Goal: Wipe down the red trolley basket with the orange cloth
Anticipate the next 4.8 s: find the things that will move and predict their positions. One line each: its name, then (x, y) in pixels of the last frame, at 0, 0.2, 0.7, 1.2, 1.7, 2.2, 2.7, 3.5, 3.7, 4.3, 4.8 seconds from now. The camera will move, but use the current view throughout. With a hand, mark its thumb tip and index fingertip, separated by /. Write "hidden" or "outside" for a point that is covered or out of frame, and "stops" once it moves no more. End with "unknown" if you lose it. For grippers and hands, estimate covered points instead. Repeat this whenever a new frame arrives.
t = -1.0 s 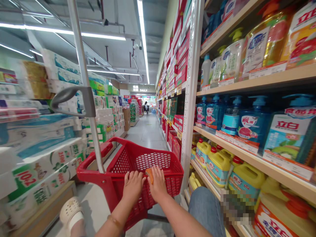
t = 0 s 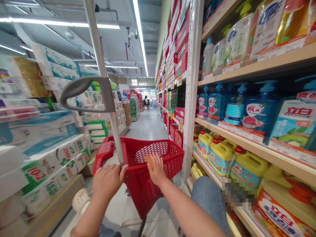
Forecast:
red shopping trolley: (143, 168) (146, 167) (141, 162) (138, 155) (139, 156) (142, 157) (147, 162) (149, 164) stops
orange cloth: (149, 162) (153, 158) (153, 159) (150, 166) (146, 159) (140, 158) (143, 156) (149, 157) (152, 153) (159, 148) (157, 150)
left hand: (125, 168)/(119, 172) (122, 165)/(121, 169) (124, 164)/(125, 172) (145, 163)/(146, 168) (143, 155)/(144, 153) (135, 156)/(135, 154) (139, 157)/(137, 161) (144, 157)/(142, 161) (141, 157)/(138, 163) (142, 157)/(141, 166) (146, 156)/(148, 165)
right hand: (149, 164)/(150, 155) (151, 159)/(151, 153) (151, 158)/(151, 151) (149, 169)/(152, 154) (145, 160)/(148, 151) (139, 160)/(143, 148) (139, 160)/(142, 147) (147, 166)/(144, 150) (148, 155)/(149, 144) (158, 149)/(160, 137) (156, 149)/(155, 145)

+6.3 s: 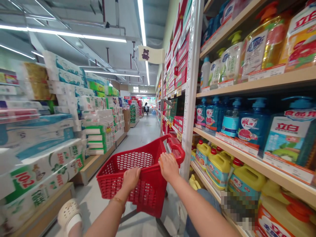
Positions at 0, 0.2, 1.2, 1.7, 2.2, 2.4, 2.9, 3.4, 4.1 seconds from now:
red shopping trolley: (141, 176) (139, 175) (140, 176) (142, 176) (145, 174) (147, 174) (148, 172) (148, 171) (142, 173)
orange cloth: (160, 160) (158, 162) (147, 174) (150, 175) (151, 183) (160, 187) (163, 184) (165, 183) (168, 188)
left hand: (141, 168)/(141, 172) (144, 170)/(143, 173) (130, 196)/(127, 204) (134, 208)/(133, 208) (139, 201)/(136, 203) (140, 201)/(136, 204) (145, 199)/(144, 200) (155, 194)/(153, 193) (150, 182)/(147, 180)
right hand: (159, 162)/(159, 156) (153, 166)/(152, 159) (145, 175)/(144, 168) (148, 177)/(146, 174) (152, 183)/(150, 180) (157, 189)/(154, 182) (162, 185)/(160, 179) (163, 184)/(162, 177) (166, 188)/(165, 179)

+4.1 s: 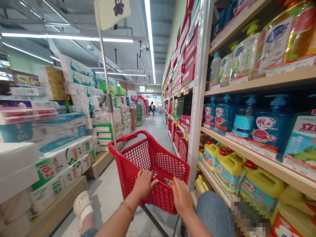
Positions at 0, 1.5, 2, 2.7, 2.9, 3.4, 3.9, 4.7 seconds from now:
orange cloth: (175, 188) (163, 169) (161, 168) (159, 170) (158, 175) (147, 173) (151, 172) (152, 164)
left hand: (157, 180)/(154, 178) (137, 169)/(134, 160) (123, 169)/(123, 174) (131, 170)/(134, 177) (139, 173)/(142, 180) (143, 168)/(146, 171) (141, 159)/(142, 161) (142, 162)/(140, 167)
right hand: (173, 187)/(172, 178) (161, 169)/(160, 162) (158, 168)/(157, 161) (157, 166)/(157, 159) (154, 177)/(165, 166) (146, 170)/(147, 159) (150, 171)/(151, 160) (146, 168)/(149, 152)

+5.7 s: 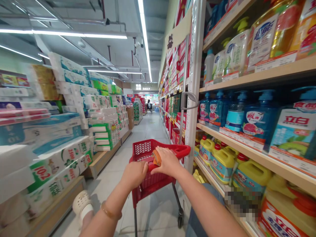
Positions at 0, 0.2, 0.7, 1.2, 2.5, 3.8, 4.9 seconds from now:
red shopping trolley: (156, 169) (155, 169) (154, 168) (156, 167) (156, 166) (149, 168) (141, 172)
orange cloth: (157, 157) (159, 159) (160, 156) (161, 156) (165, 152) (166, 156) (154, 161)
left hand: (148, 163)/(144, 170) (149, 163)/(148, 168) (157, 158)/(156, 156) (160, 156)/(160, 153) (146, 156)/(148, 165) (153, 158)/(155, 163) (143, 169)/(141, 173)
right hand: (151, 175)/(155, 148) (154, 171)/(155, 149) (154, 168)/(154, 149) (159, 169)/(155, 149) (163, 151)/(164, 144) (167, 158)/(167, 151) (154, 166)/(153, 155)

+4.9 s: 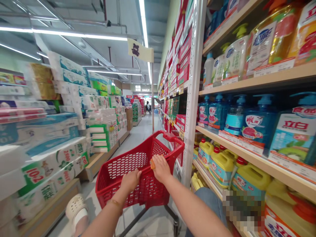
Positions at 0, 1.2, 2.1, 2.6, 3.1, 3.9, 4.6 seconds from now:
red shopping trolley: (139, 174) (148, 168) (153, 163) (151, 163) (144, 162) (133, 168) (134, 172)
orange cloth: (153, 164) (152, 173) (162, 180) (162, 179) (165, 174) (161, 172) (159, 165)
left hand: (141, 171)/(139, 176) (146, 192)/(145, 195) (154, 186)/(150, 188) (154, 187)/(152, 185) (153, 179)/(151, 174) (151, 173)/(148, 174) (139, 170)/(133, 172)
right hand: (152, 169)/(151, 157) (150, 178)/(149, 169) (162, 181)/(161, 173) (161, 182)/(161, 172) (165, 177)/(165, 168) (161, 176)/(163, 165) (157, 167)/(161, 159)

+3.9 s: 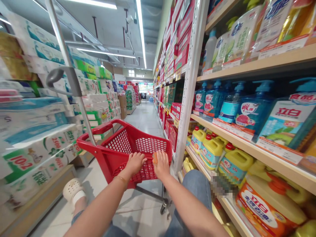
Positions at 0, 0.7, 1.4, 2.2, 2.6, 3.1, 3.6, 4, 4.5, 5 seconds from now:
red shopping trolley: (127, 155) (128, 158) (132, 158) (136, 152) (134, 150) (134, 150) (136, 150) (138, 153) stops
orange cloth: (155, 158) (153, 152) (151, 150) (147, 150) (152, 153) (149, 151) (144, 148) (138, 142) (148, 138) (150, 143)
left hand: (145, 158)/(143, 159) (133, 156)/(127, 158) (113, 160)/(108, 160) (132, 154)/(127, 160) (145, 152)/(145, 156) (136, 144)/(136, 143) (128, 144)/(128, 145) (132, 146)/(129, 151) (135, 149)/(131, 157) (136, 148)/(139, 154)
right hand: (155, 161)/(157, 152) (151, 153)/(156, 146) (148, 151)/(152, 144) (144, 149)/(144, 143) (153, 156)/(153, 144) (149, 155)/(148, 144) (143, 152)/(145, 140) (137, 144)/(139, 135) (145, 140)/(144, 135) (147, 144)/(148, 139)

